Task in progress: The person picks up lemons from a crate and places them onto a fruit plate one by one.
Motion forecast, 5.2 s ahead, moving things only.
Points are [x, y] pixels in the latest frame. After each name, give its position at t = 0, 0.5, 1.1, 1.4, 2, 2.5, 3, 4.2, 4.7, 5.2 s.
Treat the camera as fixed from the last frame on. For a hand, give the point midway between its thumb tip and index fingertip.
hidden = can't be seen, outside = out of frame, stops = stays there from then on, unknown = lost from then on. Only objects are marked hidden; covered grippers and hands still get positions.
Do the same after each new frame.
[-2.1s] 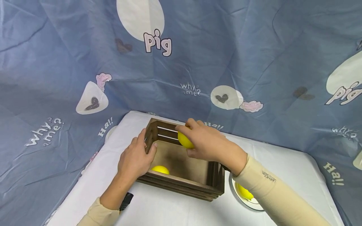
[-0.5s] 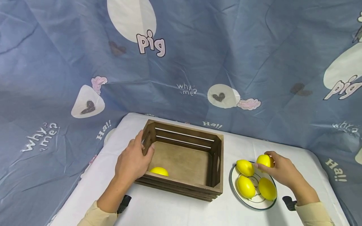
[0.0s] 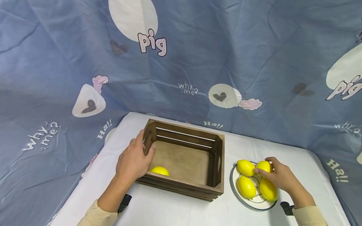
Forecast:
right hand: [258, 166] [256, 169] [254, 170] [255, 169] [249, 155] [221, 139] [179, 149] [155, 173] [154, 174] [157, 171]

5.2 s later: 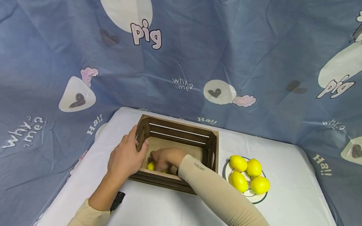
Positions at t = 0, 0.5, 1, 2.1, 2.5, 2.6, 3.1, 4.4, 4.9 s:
yellow lemon: [152, 166] [150, 164] [149, 163] [147, 161] [147, 160] [148, 159] [158, 159] [237, 169] [260, 191]
right hand: [150, 168] [150, 167] [148, 166] [144, 163] [146, 162] [146, 162] [155, 160] [230, 171] [254, 190]

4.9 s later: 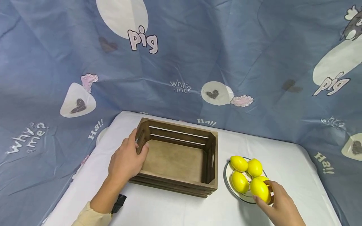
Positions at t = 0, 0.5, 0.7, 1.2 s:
yellow lemon: [260, 190] [256, 195] [252, 194] hidden

